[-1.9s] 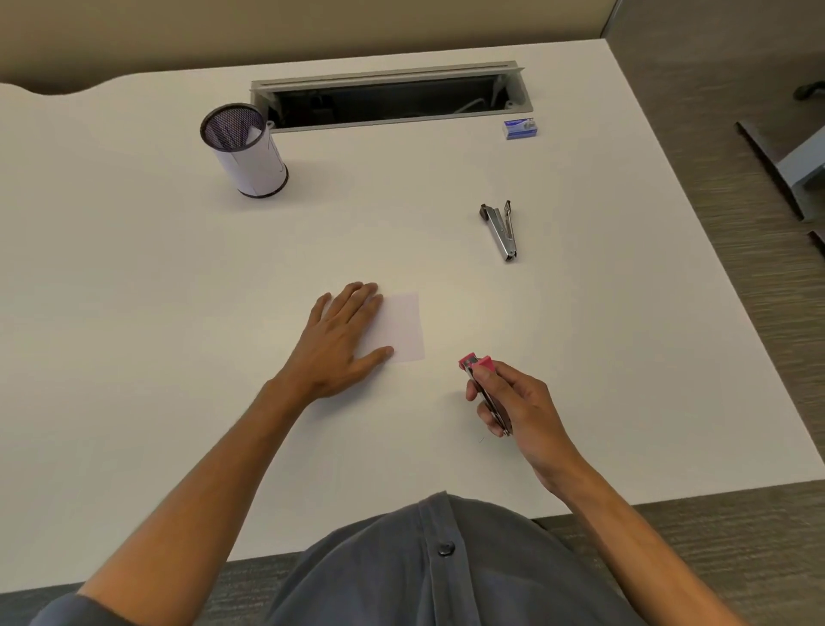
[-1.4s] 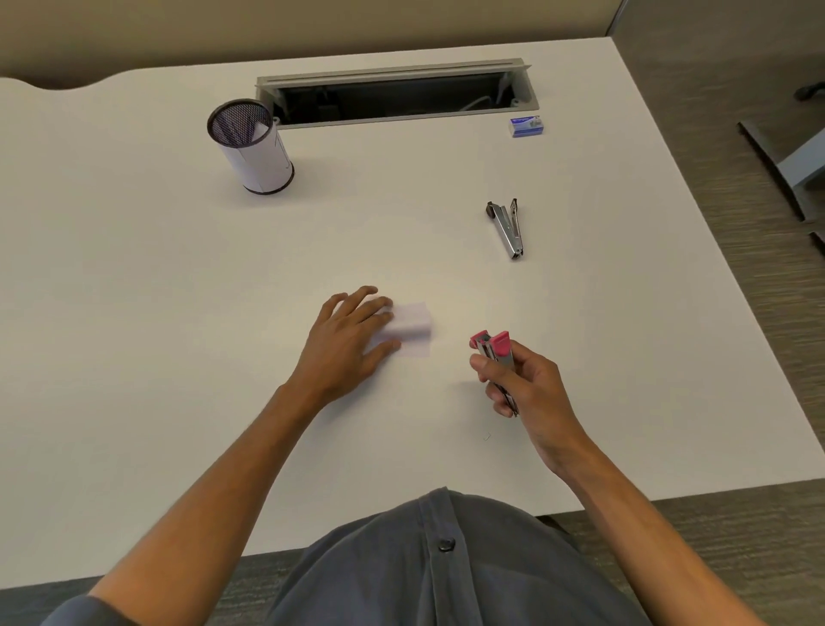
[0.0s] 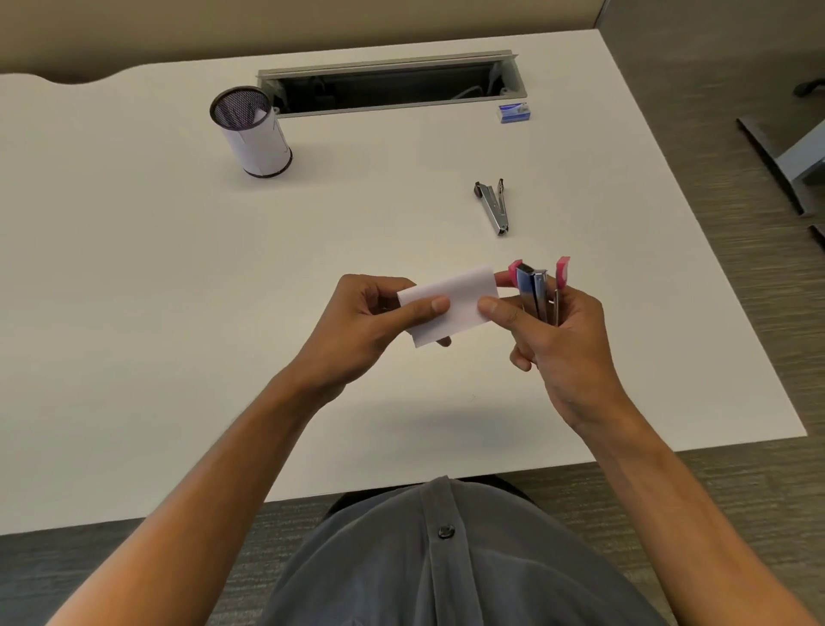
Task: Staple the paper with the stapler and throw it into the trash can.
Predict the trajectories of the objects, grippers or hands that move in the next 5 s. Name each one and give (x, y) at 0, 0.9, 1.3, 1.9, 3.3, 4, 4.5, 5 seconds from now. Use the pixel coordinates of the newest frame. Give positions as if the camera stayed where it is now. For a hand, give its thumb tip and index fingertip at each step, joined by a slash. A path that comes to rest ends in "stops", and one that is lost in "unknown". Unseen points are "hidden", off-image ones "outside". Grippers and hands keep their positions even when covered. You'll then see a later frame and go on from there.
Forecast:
small white paper: (449, 306) (483, 311) (489, 312) (494, 318) (488, 320) (470, 321) (490, 305) (482, 282)
pink-tipped metal stapler: (540, 296) (579, 320) (583, 321) (599, 298) (568, 296) (545, 308) (568, 285) (566, 309)
left hand: (440, 298)/(442, 323) (457, 318)/(463, 325) (465, 324)/(469, 324) (470, 333)/(478, 327) (461, 290)/(470, 309) (451, 308)/(458, 313) (486, 320)/(490, 313) (467, 304)/(474, 306)
right hand: (482, 300)/(487, 280) (518, 320)/(527, 289) (525, 324)/(531, 294) (544, 291)/(547, 275) (517, 296)/(523, 311) (495, 306)/(520, 333) (509, 281)/(522, 299) (559, 261)/(511, 287)

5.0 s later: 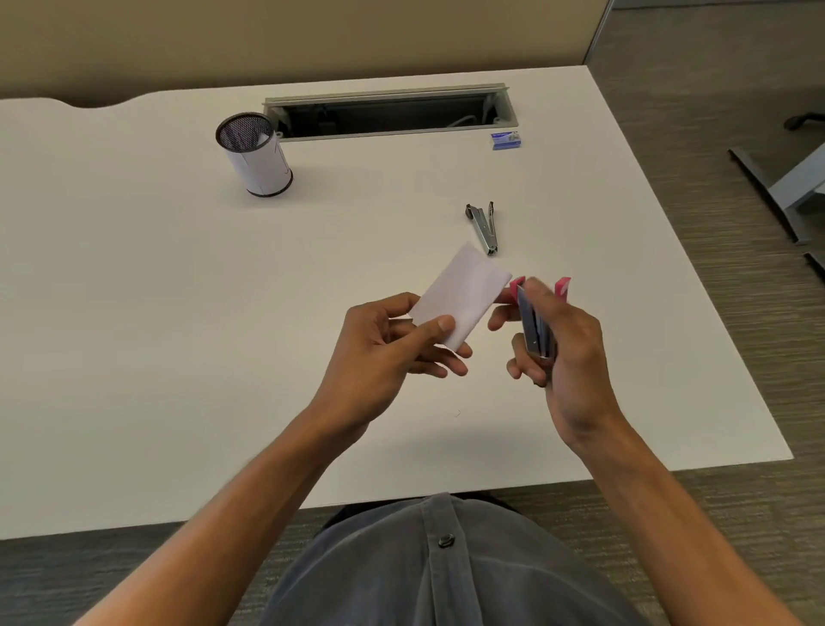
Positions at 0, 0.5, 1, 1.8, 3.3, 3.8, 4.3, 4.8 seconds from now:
small white paper: (460, 297) (452, 285) (455, 291) (454, 288) (466, 292) (426, 263) (355, 263) (299, 267)
pink-tipped metal stapler: (539, 324) (517, 345) (515, 349) (491, 352) (472, 333) (446, 320) (407, 285) (362, 241)
left hand: (446, 318)/(453, 320) (435, 301)/(434, 289) (432, 305)/(437, 304) (433, 302)/(440, 301) (437, 311)/(448, 309) (401, 281)/(412, 276) (338, 282)/(345, 285) (283, 282)/(292, 286)
right hand: (531, 278)/(488, 302) (513, 305)/(485, 305) (529, 295)/(468, 332) (489, 303)/(459, 322) (460, 294)/(446, 322) (444, 294)/(422, 294) (402, 252)/(409, 252) (345, 212)/(370, 232)

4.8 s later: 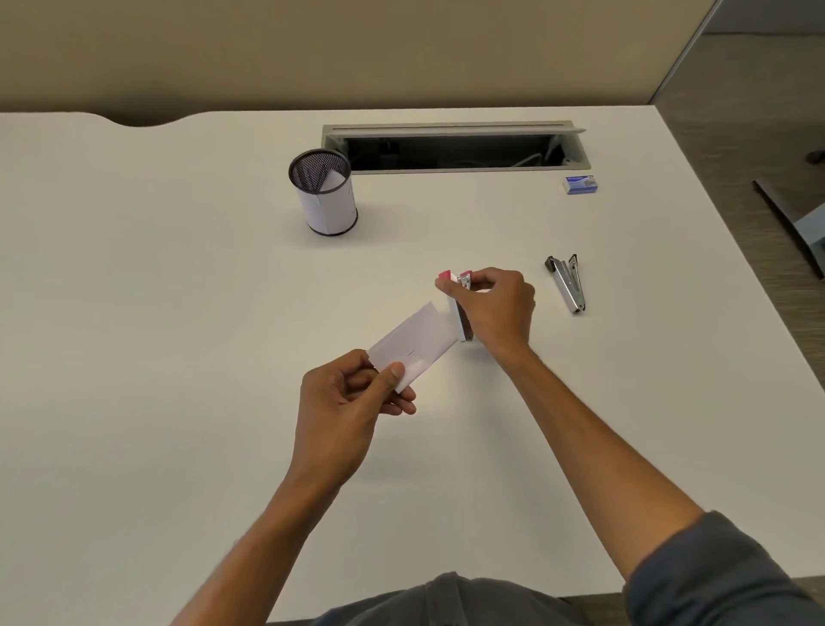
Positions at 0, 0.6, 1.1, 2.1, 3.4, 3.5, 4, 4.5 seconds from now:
small white paper: (412, 347) (400, 336) (413, 334) (600, 333) (735, 375) (738, 385) (777, 390) (763, 384)
pink-tipped metal stapler: (459, 306) (441, 294) (437, 286) (446, 291) stops
left hand: (395, 365)/(404, 369) (384, 352)/(390, 354) (395, 351)/(404, 354) (577, 354)/(583, 359) (668, 377)/(691, 369) (660, 377)/(682, 369) (643, 351)/(678, 343) (642, 346)/(682, 330)
right hand: (439, 272)/(460, 291) (423, 268)/(452, 288) (430, 253)/(463, 282) (641, 308)/(616, 331) (724, 387)/(736, 365) (723, 390)/(752, 382) outside outside

